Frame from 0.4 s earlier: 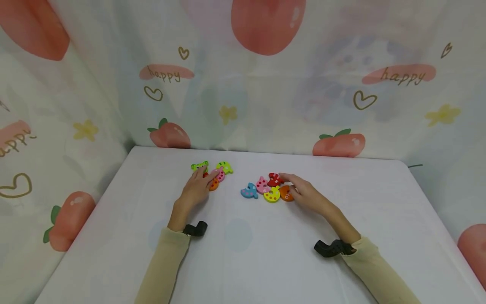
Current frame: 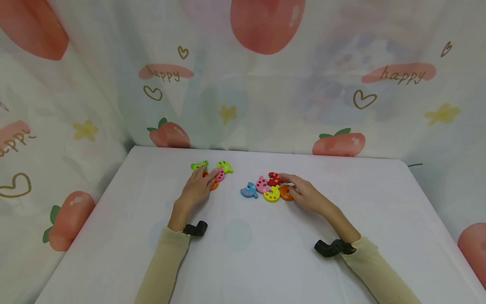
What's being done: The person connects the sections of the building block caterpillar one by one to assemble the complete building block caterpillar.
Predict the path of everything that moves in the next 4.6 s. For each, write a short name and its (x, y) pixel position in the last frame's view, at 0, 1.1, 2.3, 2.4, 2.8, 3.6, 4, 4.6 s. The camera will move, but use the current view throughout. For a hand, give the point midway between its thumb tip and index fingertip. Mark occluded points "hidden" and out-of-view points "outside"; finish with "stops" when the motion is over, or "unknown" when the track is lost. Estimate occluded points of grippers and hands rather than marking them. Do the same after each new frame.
blue caterpillar block: (249, 192) (249, 192) (243, 187) (240, 180) (234, 170) stops
right hand: (291, 181) (259, 192) (248, 189) (246, 181) (240, 170) stops

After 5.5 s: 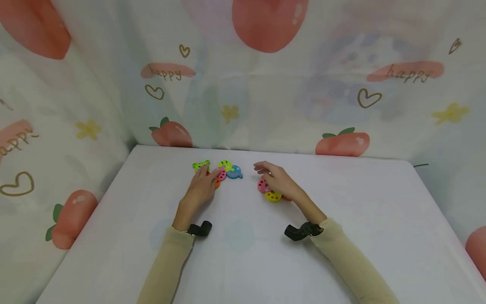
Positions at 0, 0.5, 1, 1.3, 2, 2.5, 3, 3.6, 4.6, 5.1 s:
yellow caterpillar block: (273, 196) (273, 196) (273, 196) (273, 196) (271, 194) (266, 205) (263, 207) stops
left hand: (228, 174) (230, 173) (231, 173) (232, 173) (237, 170) (241, 168) (244, 172) (246, 178) (243, 180) (244, 181)
right hand: (267, 170) (294, 178) (296, 177) (296, 178) (285, 203) (280, 212) (277, 216) (276, 216) (274, 217) (272, 216)

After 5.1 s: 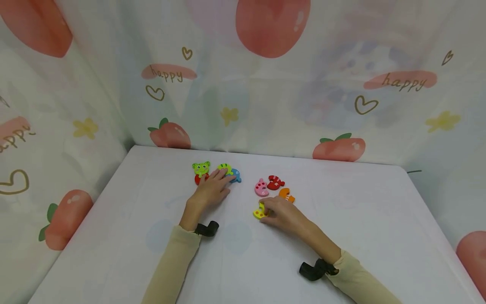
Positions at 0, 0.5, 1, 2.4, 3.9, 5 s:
yellow caterpillar block: (260, 211) (247, 186) (241, 179) stops
red caterpillar block: (275, 182) (275, 182) (275, 182) hidden (275, 181) (270, 172)
right hand: (270, 218) (256, 191) (249, 183) (259, 175) (284, 179) (276, 173)

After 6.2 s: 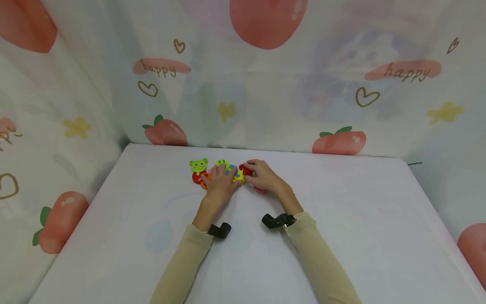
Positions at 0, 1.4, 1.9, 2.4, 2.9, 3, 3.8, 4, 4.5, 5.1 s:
pink caterpillar block: (260, 189) (260, 189) (260, 189) (260, 189) (260, 189) (261, 186) (268, 185) (269, 185) (267, 185) (267, 173)
right hand: (253, 169) (253, 171) (266, 161) (284, 174) (275, 184) (272, 186) (277, 188) (276, 189) (273, 188) (271, 175)

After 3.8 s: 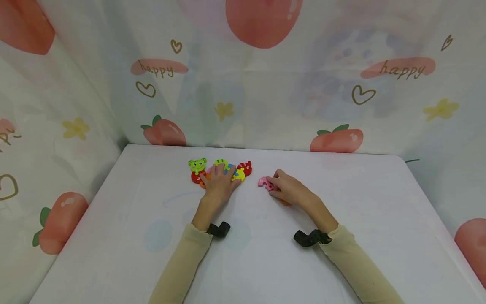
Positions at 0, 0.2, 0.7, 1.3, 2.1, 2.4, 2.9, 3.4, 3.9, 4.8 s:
pink caterpillar block: (267, 183) (267, 183) (265, 183) (265, 172) (251, 161) (250, 161) (251, 162) (252, 163) (253, 165) (258, 170)
right hand: (276, 187) (274, 187) (272, 186) (269, 174) (257, 162) (257, 162) unknown

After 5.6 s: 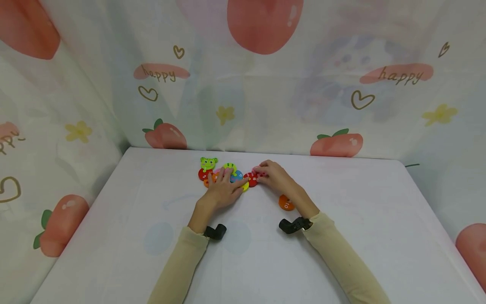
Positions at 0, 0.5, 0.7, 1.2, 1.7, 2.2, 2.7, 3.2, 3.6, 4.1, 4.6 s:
orange caterpillar block: (286, 203) (286, 203) (286, 203) (286, 203) (286, 203) (287, 202) (289, 201) (293, 201) (295, 201) (295, 195) (290, 192)
right hand: (264, 175) (264, 176) (266, 176) (284, 191) (296, 200) (293, 203) (295, 202) (301, 201) (297, 203) (296, 203) (294, 200)

